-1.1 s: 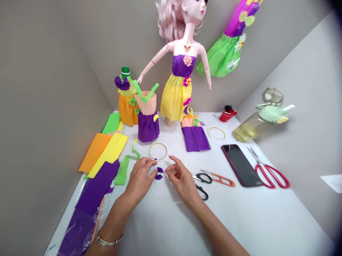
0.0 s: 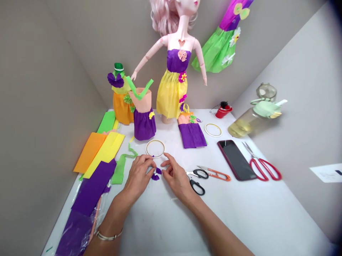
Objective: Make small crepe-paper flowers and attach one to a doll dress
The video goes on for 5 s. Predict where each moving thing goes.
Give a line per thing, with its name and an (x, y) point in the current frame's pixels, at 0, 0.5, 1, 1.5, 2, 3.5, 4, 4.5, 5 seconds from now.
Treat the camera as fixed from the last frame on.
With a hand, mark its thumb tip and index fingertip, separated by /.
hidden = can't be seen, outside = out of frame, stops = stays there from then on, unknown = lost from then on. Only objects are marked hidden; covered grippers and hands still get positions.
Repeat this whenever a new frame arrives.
left hand: (153, 167)/(156, 169) (154, 168)/(157, 169) (155, 168)/(157, 171) (155, 169)/(157, 171) (151, 174)/(154, 174) (160, 172)/(160, 169) stops
right hand: (166, 172)/(163, 155) (165, 173)/(162, 156) (165, 174)/(162, 156) (164, 172)/(163, 155) (166, 177)/(163, 156) (165, 174)/(165, 155) (167, 172)/(170, 153) (169, 171)/(171, 152) (165, 174)/(162, 176)

